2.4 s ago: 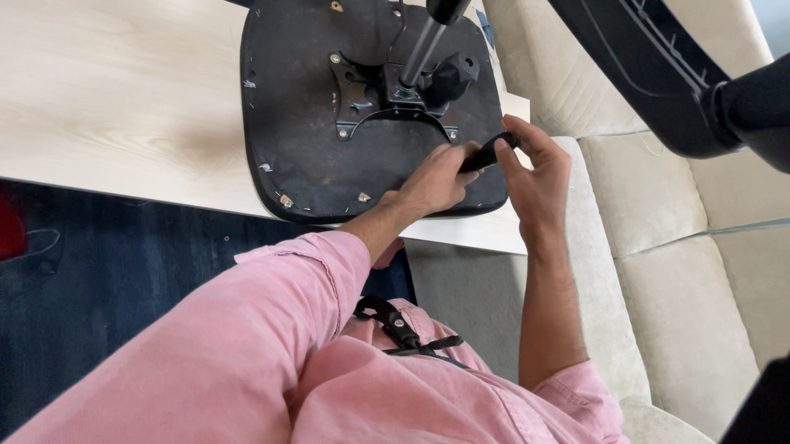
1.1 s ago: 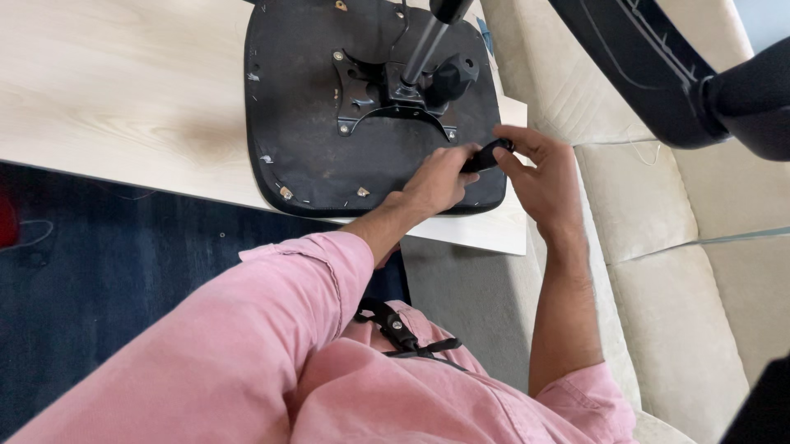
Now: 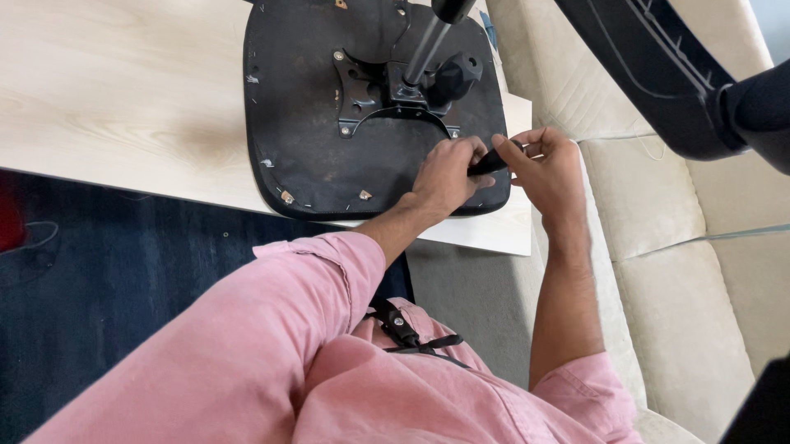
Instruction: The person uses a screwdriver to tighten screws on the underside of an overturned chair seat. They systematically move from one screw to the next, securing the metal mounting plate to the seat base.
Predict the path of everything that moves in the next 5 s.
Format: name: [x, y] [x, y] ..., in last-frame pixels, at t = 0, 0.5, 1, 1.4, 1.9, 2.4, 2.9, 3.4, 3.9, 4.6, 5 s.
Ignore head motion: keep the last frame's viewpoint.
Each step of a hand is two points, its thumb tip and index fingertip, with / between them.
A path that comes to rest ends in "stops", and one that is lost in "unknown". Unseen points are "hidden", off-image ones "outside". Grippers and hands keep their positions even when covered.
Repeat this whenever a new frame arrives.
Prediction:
left hand: [485, 184]/[479, 168] [488, 181]/[486, 149] [489, 181]/[481, 163] [486, 174]/[485, 156] [478, 186]/[481, 166] stops
right hand: [502, 145]/[516, 147] [496, 150]/[508, 139] [495, 137]/[508, 139] [494, 128]/[513, 146] [500, 150]/[509, 132] [496, 139]/[508, 141] [501, 150]/[513, 142] [493, 135]/[507, 145] [500, 158]/[501, 129] [498, 143]/[515, 154] [496, 143]/[515, 164]

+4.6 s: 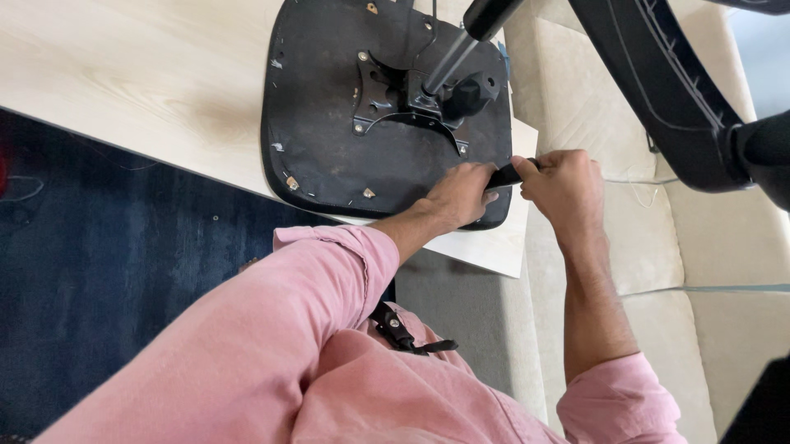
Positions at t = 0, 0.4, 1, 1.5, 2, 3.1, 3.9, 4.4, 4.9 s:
left hand: [497, 194]/[493, 184] [502, 194]/[492, 181] [501, 195]/[502, 181] [498, 189]/[499, 175] [482, 196]/[474, 185] [494, 193]/[487, 185] [485, 193]/[488, 190] [490, 197]/[489, 186] [492, 188]/[484, 179]
right hand: [516, 161]/[530, 174] [514, 161]/[529, 184] [520, 184]/[539, 181] [512, 166]/[538, 181] [506, 156]/[542, 179] [511, 179]/[510, 168] [507, 178]/[516, 175] [502, 169]/[512, 170] [493, 152]/[522, 184]

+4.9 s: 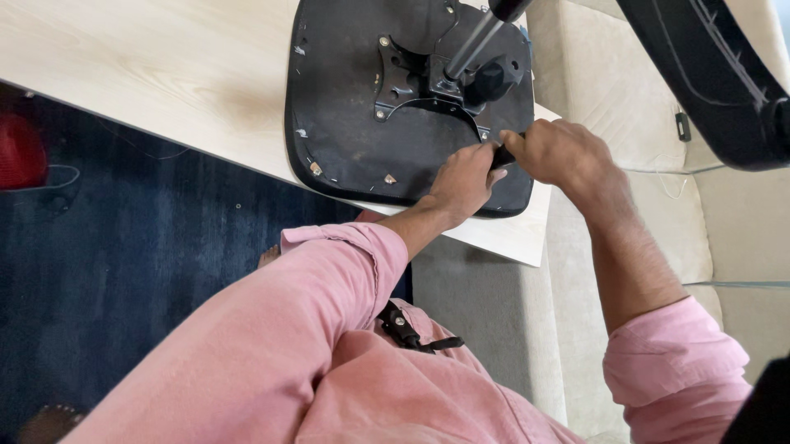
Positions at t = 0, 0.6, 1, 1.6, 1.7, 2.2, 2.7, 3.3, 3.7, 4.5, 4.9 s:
black-handled screwdriver: [504, 155] [507, 159] [506, 155] [505, 152] [506, 154] [503, 156] [507, 157] [505, 171] [500, 172] [502, 160] [503, 164]
left hand: [505, 171]/[498, 162] [508, 173]/[498, 163] [509, 172]/[503, 160] [509, 170]/[505, 155] [506, 171]/[504, 156] [504, 172]/[501, 161] [504, 174]/[500, 169] [505, 182]/[502, 178] [503, 184]/[502, 172] [509, 189]/[496, 161] [504, 190]/[484, 167]
right hand: [507, 133]/[536, 167] [501, 145]/[519, 125] [526, 157]/[524, 143] [508, 130]/[536, 156] [511, 129]/[533, 156] [517, 128]/[536, 152] [518, 145]/[530, 166] [511, 151]/[534, 186] [510, 159]/[527, 175] [517, 168]/[505, 147] [509, 151]/[519, 147]

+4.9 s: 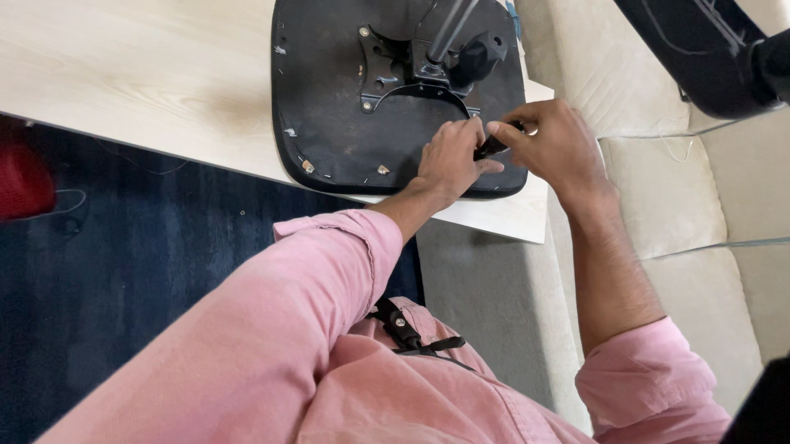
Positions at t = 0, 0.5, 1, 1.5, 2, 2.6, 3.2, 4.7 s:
left hand: [498, 171]/[475, 149] [503, 165]/[491, 137] [506, 164]/[501, 139] [506, 167]/[497, 143] [502, 165]/[498, 144] [503, 161]/[503, 141] [509, 162]/[507, 138] [499, 162]/[509, 145]
right hand: [498, 129]/[508, 124] [514, 128]/[506, 112] [518, 134]/[497, 105] [520, 123]/[534, 115] [526, 125]/[534, 123] [505, 135]/[515, 101] [521, 124]/[536, 126] [536, 141]/[545, 121]

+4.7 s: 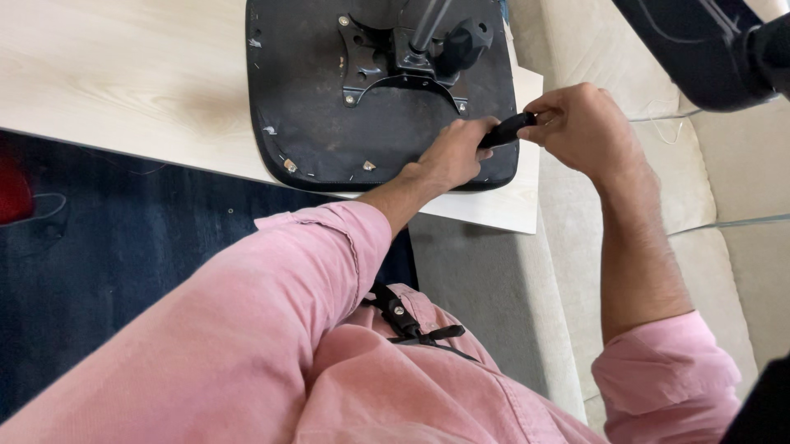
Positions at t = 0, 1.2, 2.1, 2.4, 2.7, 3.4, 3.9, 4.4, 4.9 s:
black-handled screwdriver: [500, 133] [491, 138] [488, 140] [487, 132] [490, 133] [490, 129] [485, 121] [492, 133] [494, 134]
left hand: [491, 152]/[501, 134] [498, 155]/[489, 134] [484, 158]/[485, 141] [492, 147]/[487, 121] [492, 148]/[485, 138] [493, 143]/[486, 134] [490, 136]/[489, 131] [483, 150]/[489, 142] [486, 151]/[484, 147]
right hand: [527, 130]/[536, 108] [498, 121]/[522, 134] [498, 132]/[512, 132] [486, 109]/[522, 129] [496, 107]/[523, 139] [500, 118]/[509, 112] [491, 106]/[512, 123] [502, 132]/[508, 105] [513, 132]/[531, 137]

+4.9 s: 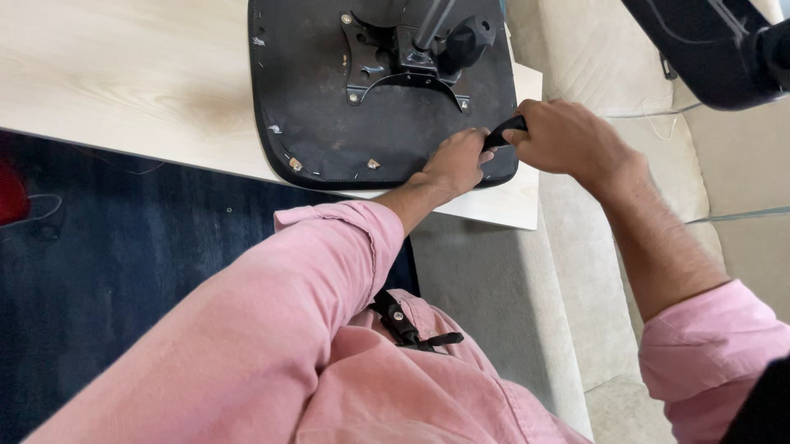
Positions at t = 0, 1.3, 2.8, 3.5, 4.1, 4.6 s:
left hand: [490, 153]/[487, 148] [492, 160]/[495, 158] [503, 157]/[495, 134] [504, 165]/[500, 140] [491, 150]/[500, 138] [492, 167]/[487, 137]
right hand: [518, 134]/[535, 139] [523, 122]/[542, 157] [524, 135]/[502, 123] [503, 151]/[497, 126] [522, 125]/[534, 135] [507, 144]/[523, 133]

